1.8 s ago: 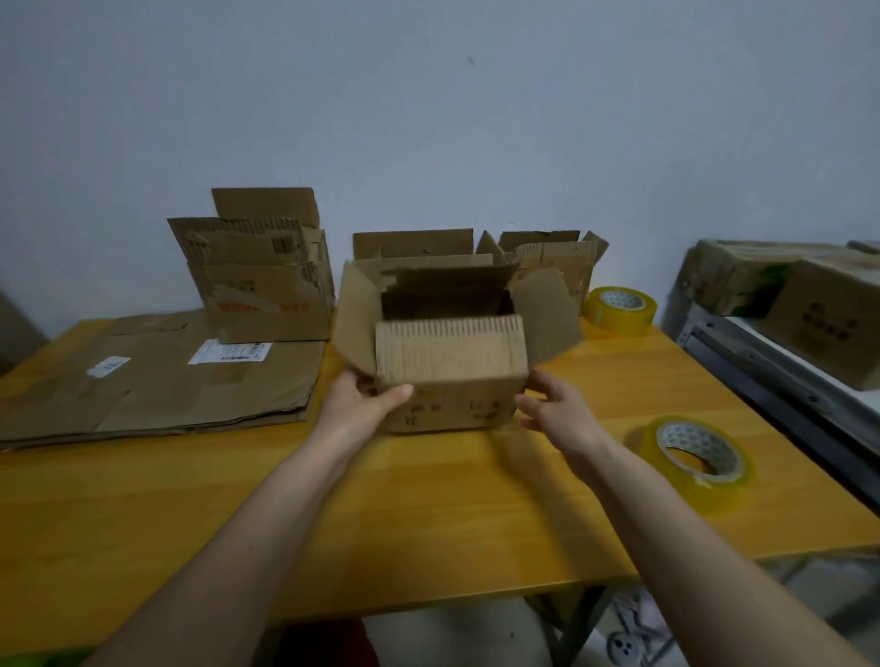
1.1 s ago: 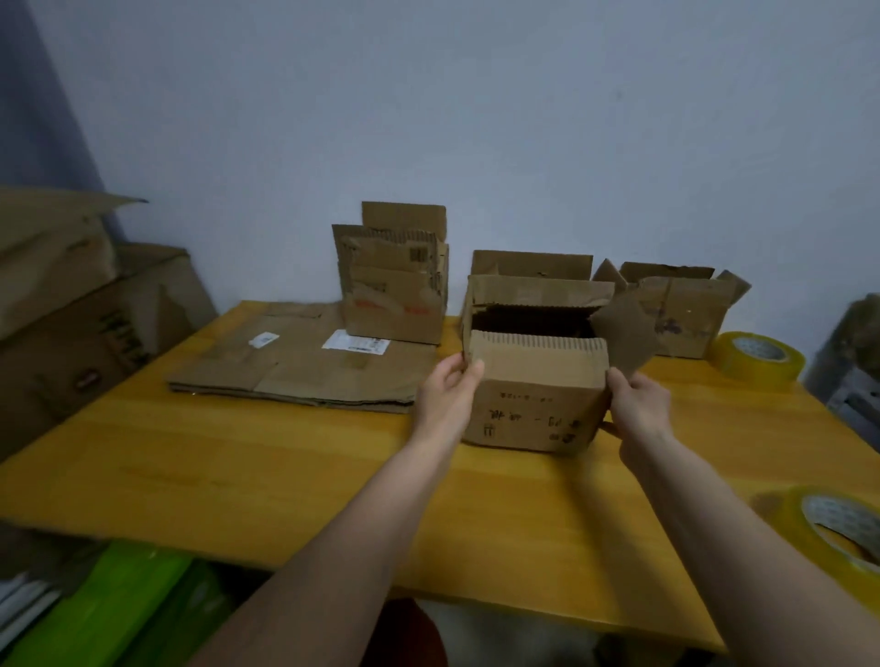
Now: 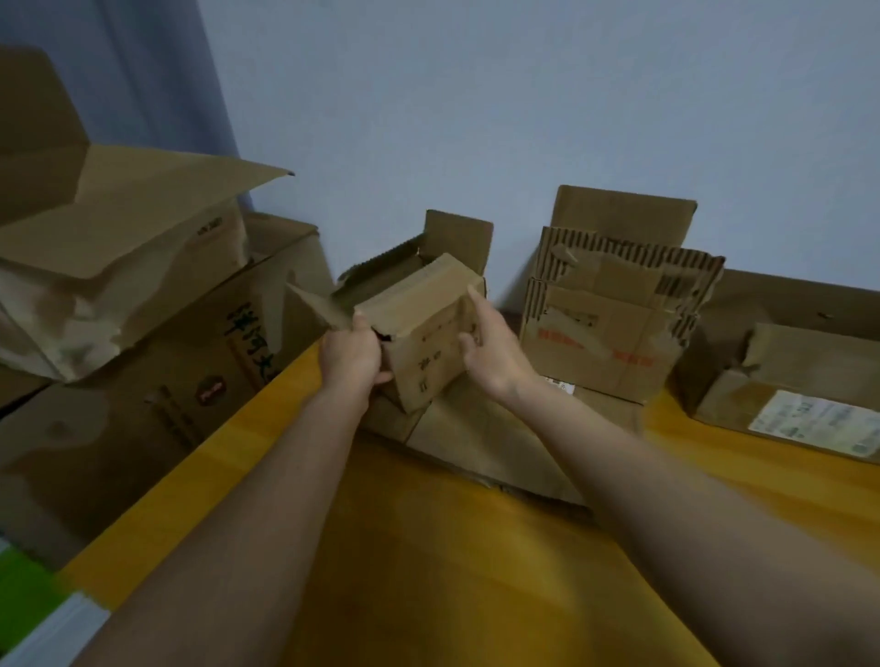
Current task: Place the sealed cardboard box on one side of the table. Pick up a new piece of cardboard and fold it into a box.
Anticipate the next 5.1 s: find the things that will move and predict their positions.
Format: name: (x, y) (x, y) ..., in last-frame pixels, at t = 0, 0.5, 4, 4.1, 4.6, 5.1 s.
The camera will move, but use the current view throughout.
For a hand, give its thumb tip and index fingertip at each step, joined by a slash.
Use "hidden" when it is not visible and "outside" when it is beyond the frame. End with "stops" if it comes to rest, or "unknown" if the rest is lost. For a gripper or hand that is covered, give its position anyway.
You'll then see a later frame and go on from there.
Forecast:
small open cardboard box with black writing: (410, 319) (466, 311) stops
left hand: (361, 313)/(359, 329) (426, 438)/(399, 453) outside outside outside outside
right hand: (457, 334)/(463, 282) (516, 416)/(484, 367) unknown

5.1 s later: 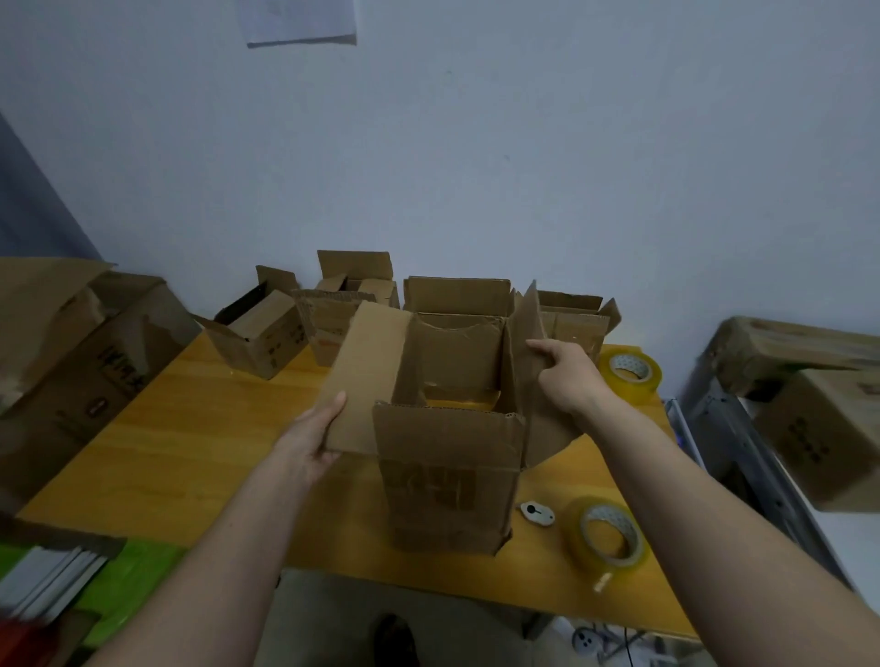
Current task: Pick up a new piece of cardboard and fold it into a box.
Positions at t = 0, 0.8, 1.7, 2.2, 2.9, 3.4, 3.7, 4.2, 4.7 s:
large foldable cardboard box: (451, 419) (461, 439) (459, 447) (471, 439) (469, 436) (472, 434) (473, 433) (489, 434) (466, 434)
left hand: (349, 398)/(346, 402) (421, 479)/(422, 424) (428, 488)/(420, 467) (436, 466)/(413, 417) (455, 459)/(431, 411) (452, 457)/(420, 412) (437, 429)/(388, 380) (486, 451)/(465, 406) (477, 466)/(456, 419)
right hand: (547, 371)/(531, 334) (564, 384)/(532, 387) (507, 452)/(523, 463) (514, 470)/(530, 414) (504, 394)/(533, 329) (476, 405)/(482, 351) (489, 448)/(476, 375) (497, 441)/(490, 370) (485, 442)/(498, 410)

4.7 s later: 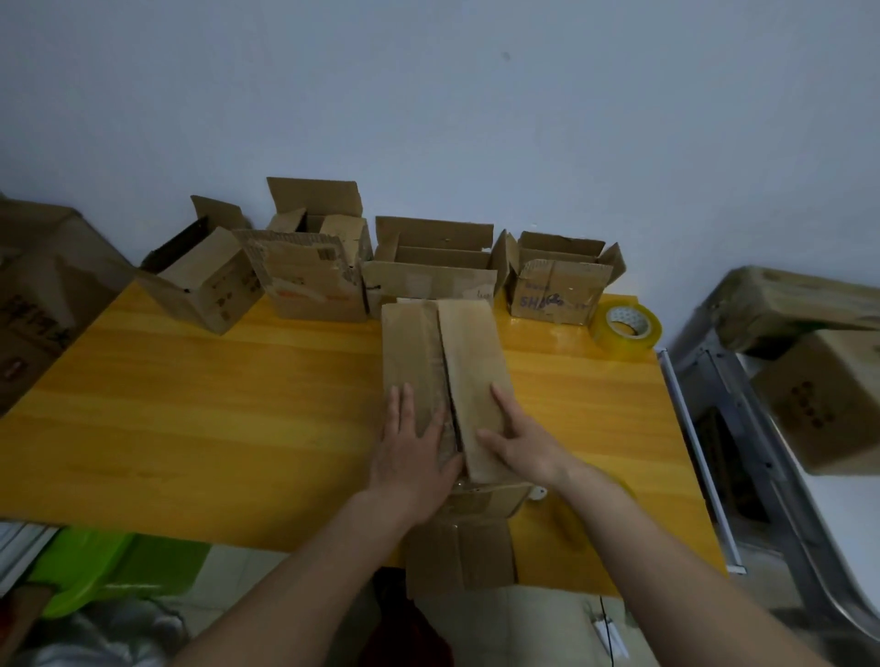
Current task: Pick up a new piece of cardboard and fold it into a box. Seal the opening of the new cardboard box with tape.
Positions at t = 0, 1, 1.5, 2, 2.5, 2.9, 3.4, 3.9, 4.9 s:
large foldable cardboard box: (451, 406) (404, 422) (422, 417) (417, 429) (413, 429) (422, 441) stops
yellowish packing tape roll: (600, 506) (600, 506) (600, 506) (615, 502) (606, 469) (556, 425) (510, 412) (486, 381) (466, 385)
left hand: (465, 450)/(440, 394) (413, 523)/(449, 423) (530, 489)/(506, 391) (533, 489)/(517, 404) (527, 502)/(528, 419) (519, 442)/(507, 397) (462, 398)/(459, 404) (432, 391)/(430, 398) (367, 376)/(362, 388)
right hand: (475, 424)/(489, 382) (460, 405)/(486, 379) (544, 405)/(550, 387) (611, 532)/(591, 532) (623, 486)/(607, 481) (582, 419)/(556, 411) (510, 451)/(511, 384) (494, 378)/(522, 358) (496, 397)/(502, 363)

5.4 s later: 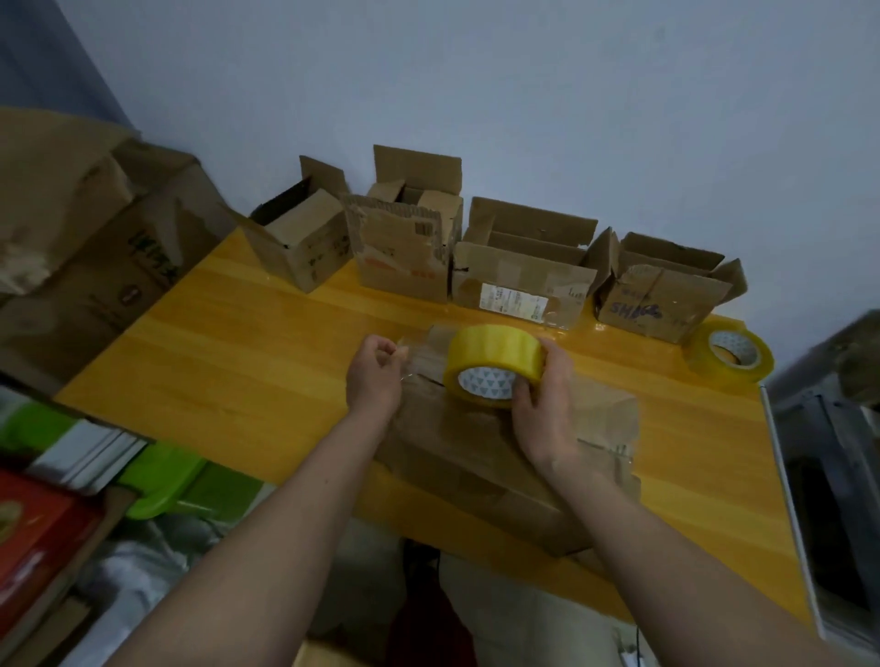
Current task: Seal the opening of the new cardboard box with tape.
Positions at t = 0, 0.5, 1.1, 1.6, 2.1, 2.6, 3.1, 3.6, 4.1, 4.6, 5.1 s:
large foldable cardboard box: (502, 440) (501, 435) (514, 438) (531, 448) (533, 447) (539, 449) (551, 453) (553, 448) (555, 443) (565, 444) (565, 437)
yellowish packing tape roll: (494, 364) (447, 354) (454, 355) (487, 371) (504, 380) (557, 397) (562, 398) (631, 416) (674, 422) (735, 434) (744, 444)
left hand: (400, 343)/(397, 356) (366, 339)/(364, 350) (428, 401)/(427, 361) (445, 409)/(429, 358) (437, 362)/(433, 351) (442, 363)/(410, 344) (511, 476)/(470, 360) (517, 491)/(476, 361) (530, 496)/(500, 362) (541, 494)/(503, 363) (538, 491)/(500, 363)
right hand: (520, 377)/(534, 336) (475, 368)/(490, 313) (485, 368)/(493, 315) (517, 380)/(520, 332) (529, 393)/(534, 350) (577, 407)/(592, 362) (581, 405)/(592, 380) (663, 428)/(681, 388) (706, 430)/(721, 410) (783, 451)/(795, 409) (782, 460)/(790, 418)

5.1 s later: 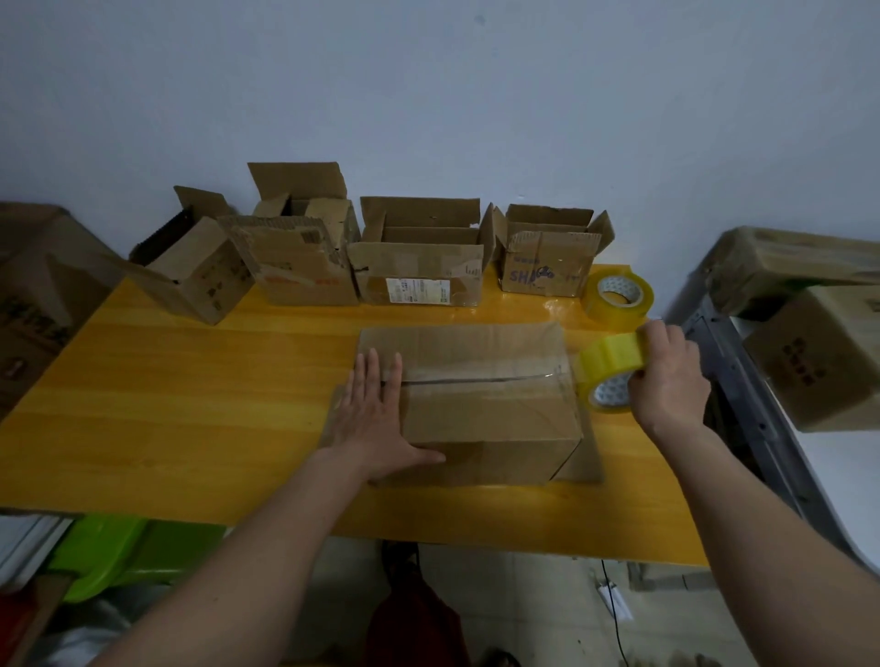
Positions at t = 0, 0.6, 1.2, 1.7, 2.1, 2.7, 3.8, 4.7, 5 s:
large foldable cardboard box: (465, 403) (425, 401) (391, 373) (397, 351) (400, 344) (394, 353) (400, 363) stops
yellowish packing tape roll: (613, 371) (564, 410) (461, 477) (449, 448) (449, 448) (449, 448) (463, 480) (454, 487) (451, 492)
small white box cutter: hidden (534, 375) (534, 375) (534, 375) (518, 380) (466, 355) (449, 413) (534, 435) (552, 439)
left hand: (448, 458)/(391, 349) (436, 440)/(407, 354) (392, 449)/(454, 398) (405, 431)/(452, 370) (408, 428)/(452, 368) (396, 417)/(342, 391) (443, 439)/(440, 439) (442, 443)/(438, 447) (441, 445)/(439, 451)
right hand: (645, 377)/(643, 340) (584, 421)/(587, 393) (480, 483)/(475, 478) (519, 407)/(529, 380) (528, 388)/(523, 375) (447, 358)/(454, 367) (455, 417)/(440, 404) (543, 438)/(538, 440) (558, 441)/(573, 423)

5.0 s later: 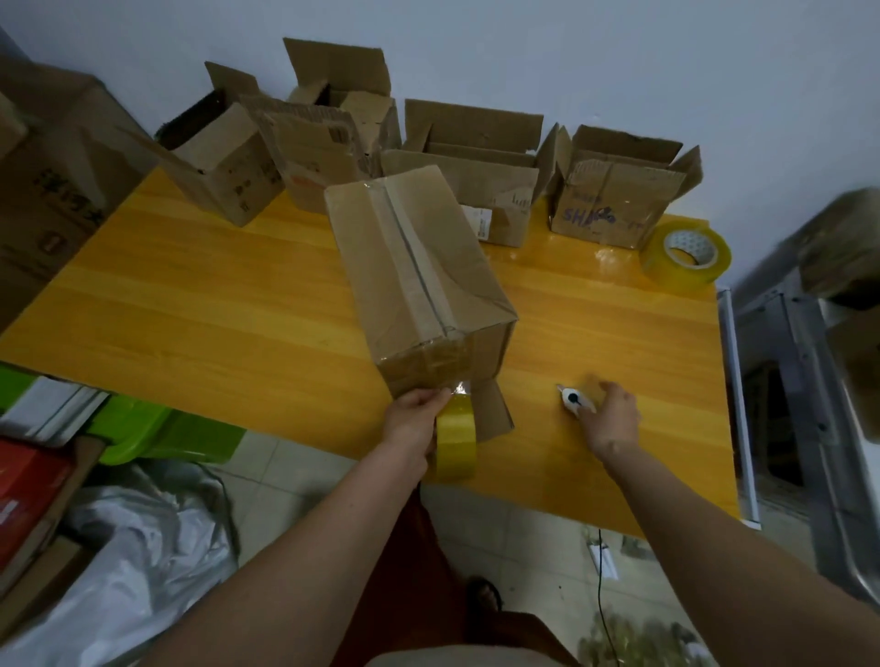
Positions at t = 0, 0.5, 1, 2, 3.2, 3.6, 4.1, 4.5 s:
large foldable cardboard box: (422, 289) (422, 289) (422, 289) (422, 289) (409, 303) (415, 305) stops
yellowish packing tape roll: (454, 436) (477, 458) (542, 466) (579, 470) hidden (581, 452) stops
left hand: (451, 386)/(448, 392) (470, 402)/(473, 406) (522, 405)/(528, 391) (559, 402)/(553, 406) (410, 385)/(397, 312) (424, 384)/(361, 302) (404, 361)/(406, 342) (407, 361)/(414, 344)
right hand: (580, 403)/(602, 387) (482, 376)/(485, 378) (542, 407)/(560, 415) (573, 411)/(573, 411) (420, 359)/(463, 275) (437, 380)/(459, 303) (415, 354)/(399, 323) (411, 320)/(402, 292)

